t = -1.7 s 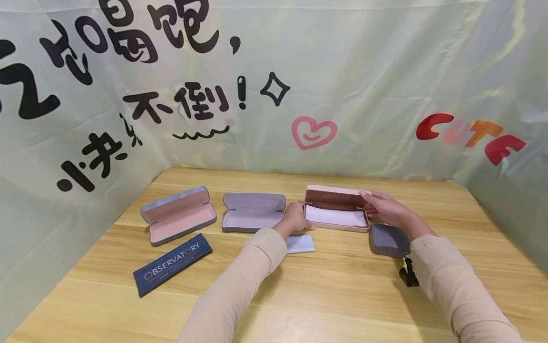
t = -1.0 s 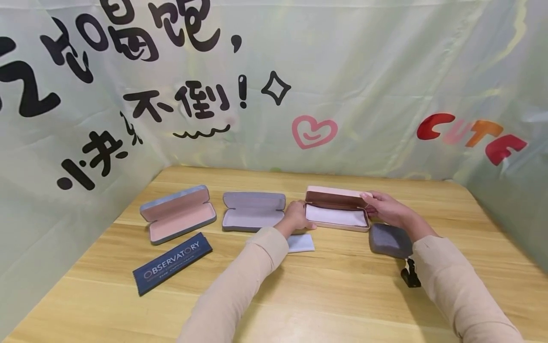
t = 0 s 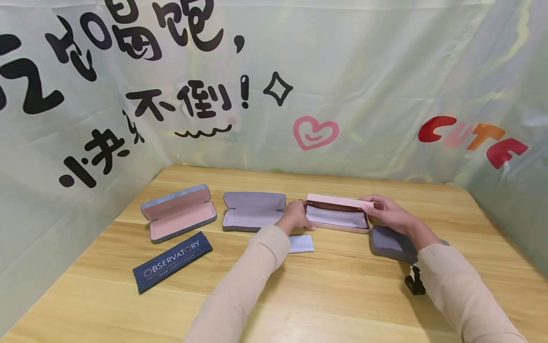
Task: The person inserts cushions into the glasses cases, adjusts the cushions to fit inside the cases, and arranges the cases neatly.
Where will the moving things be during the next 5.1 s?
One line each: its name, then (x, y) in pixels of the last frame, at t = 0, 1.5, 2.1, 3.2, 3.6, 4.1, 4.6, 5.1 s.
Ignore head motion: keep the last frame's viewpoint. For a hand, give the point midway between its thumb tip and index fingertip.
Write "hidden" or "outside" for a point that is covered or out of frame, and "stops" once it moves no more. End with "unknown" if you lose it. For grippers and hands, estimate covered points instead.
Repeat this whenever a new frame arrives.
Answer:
right hand: (365, 205) (367, 208) (367, 210) (366, 211) (365, 214) (364, 216) stops

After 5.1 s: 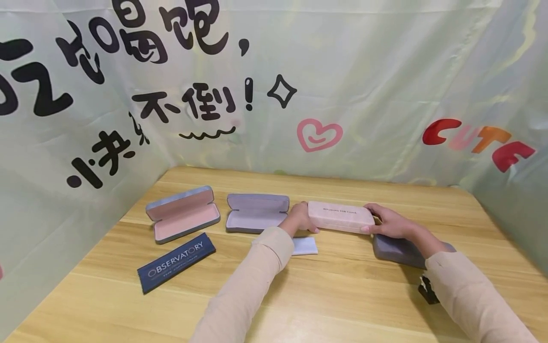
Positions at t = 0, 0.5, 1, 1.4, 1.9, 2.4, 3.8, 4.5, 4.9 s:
light blue folded cloth: (304, 246) (304, 246) (304, 246) (304, 246) (304, 246) (304, 246) (284, 248) stops
left hand: (319, 220) (318, 222) (318, 219) (319, 213) (306, 219) (281, 235) (265, 249) (265, 250) (261, 245)
right hand: (366, 220) (366, 221) (360, 214) (347, 222) (335, 230) (323, 237) (314, 244) stops

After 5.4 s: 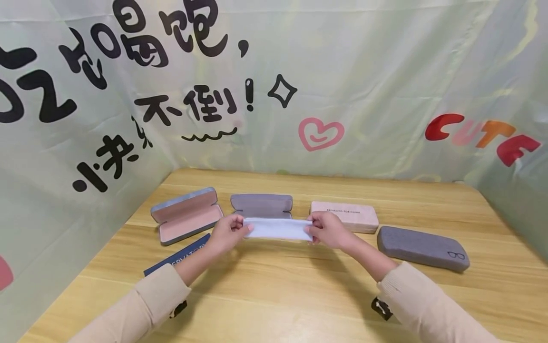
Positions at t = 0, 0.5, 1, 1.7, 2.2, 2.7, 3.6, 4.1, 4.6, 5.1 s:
light blue folded cloth: (277, 229) (269, 220) (264, 217) (262, 217) (261, 220) (262, 221) (262, 221) (262, 223) (263, 224) (263, 227)
left hand: (253, 229) (246, 219) (242, 214) (240, 217) (240, 219) (239, 221) (241, 219) (241, 223) (242, 226) (243, 229)
right hand: (310, 231) (303, 223) (298, 220) (294, 219) (292, 221) (292, 222) (299, 208) (293, 207) (294, 209) (295, 212)

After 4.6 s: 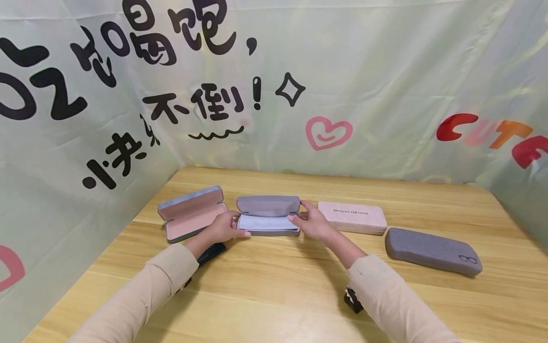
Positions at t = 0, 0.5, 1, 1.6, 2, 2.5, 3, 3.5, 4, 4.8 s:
gray-purple glasses case: (269, 216) (270, 219) (270, 219) (269, 220) (269, 220) (269, 221) (269, 224) (269, 226) stops
left hand: (248, 225) (249, 228) (249, 229) (249, 229) (248, 228) (248, 229) (249, 229) (249, 230) (249, 239) (245, 241)
right hand: (300, 209) (301, 212) (302, 211) (299, 202) (294, 203) (291, 207) (289, 211) (290, 215) (290, 221) (289, 225)

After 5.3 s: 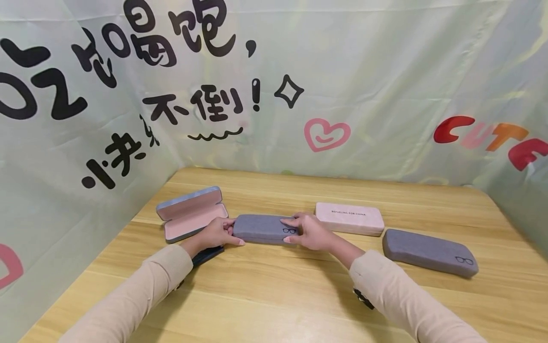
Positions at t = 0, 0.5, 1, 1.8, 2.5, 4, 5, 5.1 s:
navy Observatory cloth: (207, 255) (207, 255) (207, 255) (207, 255) (207, 255) (207, 255) (192, 264) (193, 264)
left hand: (248, 232) (246, 230) (251, 227) (239, 221) (210, 220) (165, 257) (172, 264) (172, 265)
right hand: (287, 231) (288, 230) (291, 226) (288, 219) (268, 220) (236, 250) (231, 251) (230, 250)

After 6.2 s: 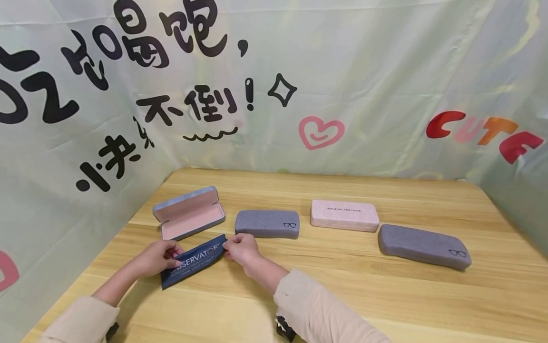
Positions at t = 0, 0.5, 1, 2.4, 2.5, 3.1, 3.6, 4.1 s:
navy Observatory cloth: (196, 261) (204, 262) (205, 264) (213, 246) (212, 240) (207, 226) (206, 228) (194, 222)
left hand: (183, 264) (196, 264) (201, 264) (196, 255) (195, 248) (190, 226) (189, 231) (173, 229)
right hand: (228, 247) (236, 246) (231, 250) (241, 230) (242, 227) (240, 228) (239, 227) (225, 219)

